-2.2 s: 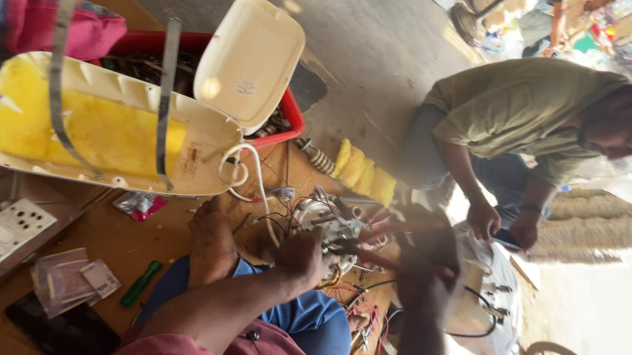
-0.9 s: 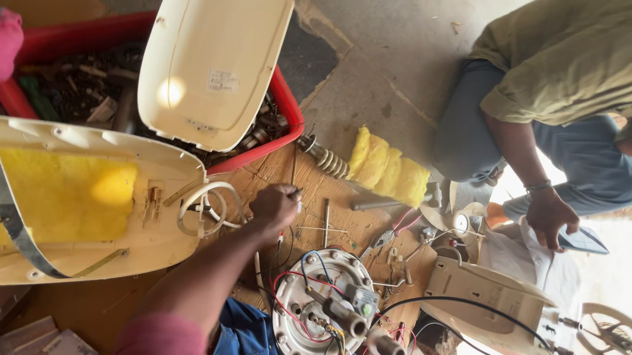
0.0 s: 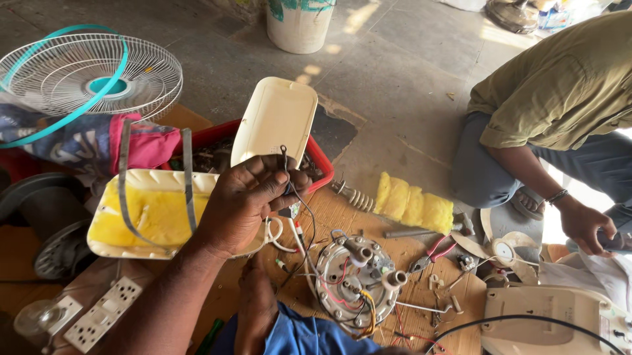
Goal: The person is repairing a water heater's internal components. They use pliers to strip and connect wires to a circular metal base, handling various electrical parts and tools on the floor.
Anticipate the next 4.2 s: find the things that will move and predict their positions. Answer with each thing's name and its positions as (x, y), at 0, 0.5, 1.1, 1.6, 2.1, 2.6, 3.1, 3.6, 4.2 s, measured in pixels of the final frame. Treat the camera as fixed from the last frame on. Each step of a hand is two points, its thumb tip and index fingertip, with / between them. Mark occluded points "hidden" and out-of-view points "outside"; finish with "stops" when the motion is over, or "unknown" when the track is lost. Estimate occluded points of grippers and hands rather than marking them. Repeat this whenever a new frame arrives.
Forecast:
grey stem thermostat with blue wire: (289, 208) (285, 223) (291, 276) (313, 281) (350, 240) (335, 241) (348, 247) (359, 253) (353, 241)
left hand: (283, 177)/(293, 168) (268, 202)/(277, 196) (315, 205)/(326, 203) (333, 198)/(345, 205) (356, 259)/(350, 247) (329, 235)/(340, 239) (345, 244)/(349, 238) (361, 257)/(355, 250) (365, 248)/(340, 251)
right hand: (351, 350)/(344, 337) outside (351, 302)/(367, 251) (317, 297)/(309, 254) (363, 241)/(352, 227) (409, 272)/(405, 252) (423, 281)/(415, 262) (409, 279)/(405, 253) (376, 260)/(369, 245)

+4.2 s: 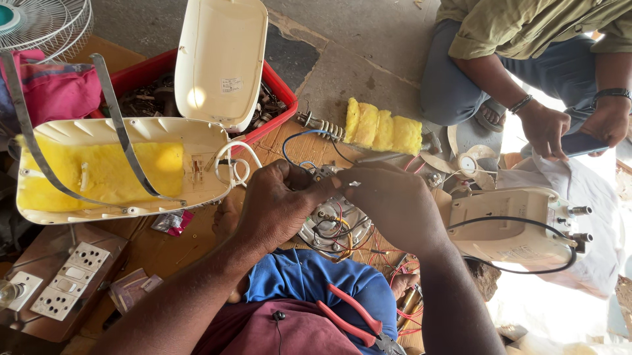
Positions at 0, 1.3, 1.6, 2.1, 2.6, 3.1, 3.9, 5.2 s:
grey stem thermostat with blue wire: (324, 178) (324, 185) (319, 183) (320, 182) (321, 143) (263, 168) (324, 173) (320, 185)
left hand: (337, 185)/(313, 191) (327, 182)/(327, 186) (314, 176)/(317, 182) (308, 172)/(312, 176) (306, 135)/(305, 138) (255, 160)/(249, 157) (312, 162)/(312, 161) (316, 177)/(312, 178)
right hand: (350, 195)/(342, 181) (360, 187)/(349, 174) (363, 177)/(355, 164) (335, 224)/(330, 211) (340, 202)/(337, 195) (329, 162)/(324, 153) (417, 188)/(401, 178) (401, 192)/(389, 181)

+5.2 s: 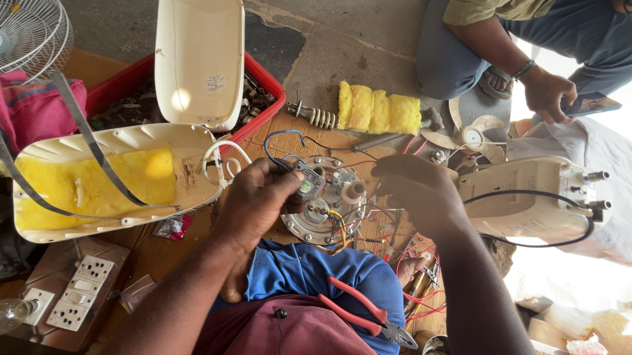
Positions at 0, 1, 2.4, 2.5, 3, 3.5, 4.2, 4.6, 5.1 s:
grey stem thermostat with blue wire: (307, 181) (299, 199) (305, 197) (302, 197) (295, 197) (294, 195) (303, 258) (307, 243) (301, 210)
water heater tank with circular metal base: (323, 201) (323, 201) (323, 201) (323, 201) (320, 211) (316, 214) (326, 215) (326, 203) (319, 199)
left hand: (300, 174)/(299, 175) (300, 193)/(304, 174) (301, 192)/(292, 192) (305, 186)/(297, 190) (300, 188)/(294, 188) (301, 188)/(296, 182) (304, 278)/(274, 232) (309, 258)/(316, 233) (316, 219)/(319, 201)
right hand: (392, 180)/(380, 169) (317, 193)/(309, 169) (322, 189)/(309, 169) (321, 189)/(309, 168) (318, 191)/(304, 174) (316, 192)/(304, 175) (318, 280)/(328, 226) (322, 267)/(331, 232) (327, 224)/(344, 183)

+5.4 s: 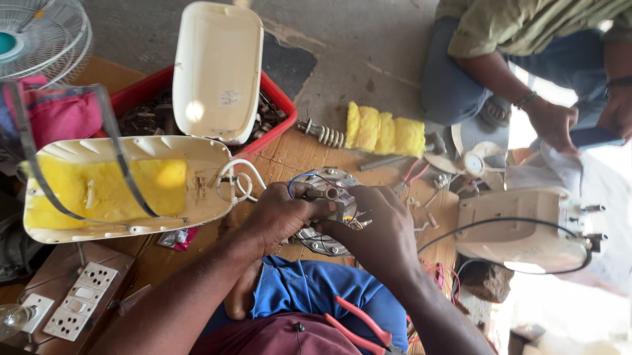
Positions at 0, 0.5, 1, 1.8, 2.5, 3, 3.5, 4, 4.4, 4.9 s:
grey stem thermostat with blue wire: (331, 210) (332, 212) (341, 211) (373, 227) (374, 226) (370, 224) (362, 223) (350, 208) (331, 209) (297, 187)
water heater tank with circular metal base: (326, 210) (326, 210) (326, 210) (336, 213) (339, 211) (339, 209) (333, 209) (319, 208) (328, 207) (328, 207)
left hand: (337, 204)/(335, 205) (318, 201)/(317, 195) (310, 228)/(314, 190) (346, 257)/(338, 194) (348, 254)/(336, 194) (349, 255)/(334, 193) (344, 253)/(327, 195) (321, 250)/(308, 189) (294, 270)/(291, 194) (302, 211)/(300, 160)
right hand: (325, 228)/(346, 196) (324, 229)/(335, 202) (331, 224)/(337, 196) (370, 237)/(370, 220) (375, 240)/(376, 222) (371, 237)/(366, 222) (359, 234)/(359, 220) (359, 219)/(348, 202) (350, 236)/(333, 220) (375, 197)/(374, 177)

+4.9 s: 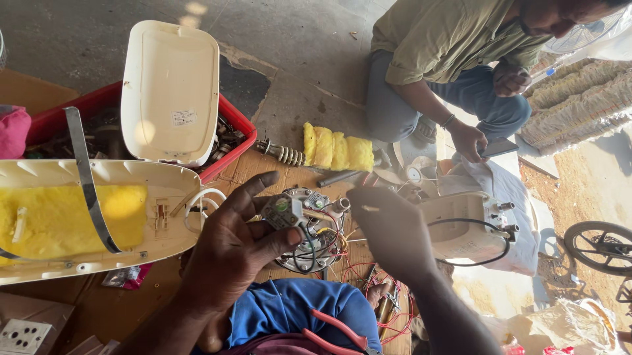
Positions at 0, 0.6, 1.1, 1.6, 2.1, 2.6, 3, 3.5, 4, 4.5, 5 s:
grey stem thermostat with blue wire: (283, 212) (270, 206) (303, 187) (297, 170) (246, 259) (344, 276) (306, 251) (307, 243) (317, 235) stops
left hand: (294, 236)/(282, 185) (243, 212)/(296, 194) (268, 165)/(304, 166) (314, 202)/(305, 156) (257, 264)/(275, 203) (334, 312)/(352, 256) (302, 280)/(316, 234) (306, 272)/(320, 224) (313, 263)/(327, 217) (311, 265)/(328, 221) (310, 257)/(328, 212)
right hand: (354, 214)/(350, 195) (326, 232)/(338, 217) (351, 218)/(346, 212) (359, 212)/(358, 204) (356, 204)/(347, 194) (393, 218)/(376, 210) (406, 225)/(394, 216) (408, 231)/(397, 221) (404, 233)/(394, 222) (401, 233)/(392, 225) (392, 239)/(382, 232)

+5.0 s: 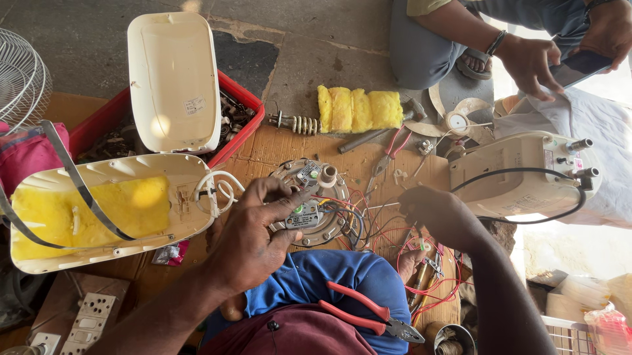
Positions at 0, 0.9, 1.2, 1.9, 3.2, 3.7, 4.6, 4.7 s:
grey stem thermostat with blue wire: (301, 213) (302, 231) (303, 231) (307, 229) (305, 227) (307, 231) (302, 231) (302, 231)
water heater tank with circular metal base: (309, 200) (309, 200) (309, 200) (309, 200) (309, 200) (303, 206) stops
left hand: (300, 234)/(312, 188) (290, 239)/(291, 236) (291, 238)/(292, 237) (290, 237)/(290, 228) (297, 245)/(299, 222) (295, 233)/(295, 230) (295, 235)/(294, 224) (297, 234)/(297, 225)
right hand: (414, 211)/(403, 204) (308, 239)/(306, 218) (311, 237)/(308, 220) (320, 250)/(321, 211) (318, 240)/(305, 215) (313, 246)/(308, 220) stops

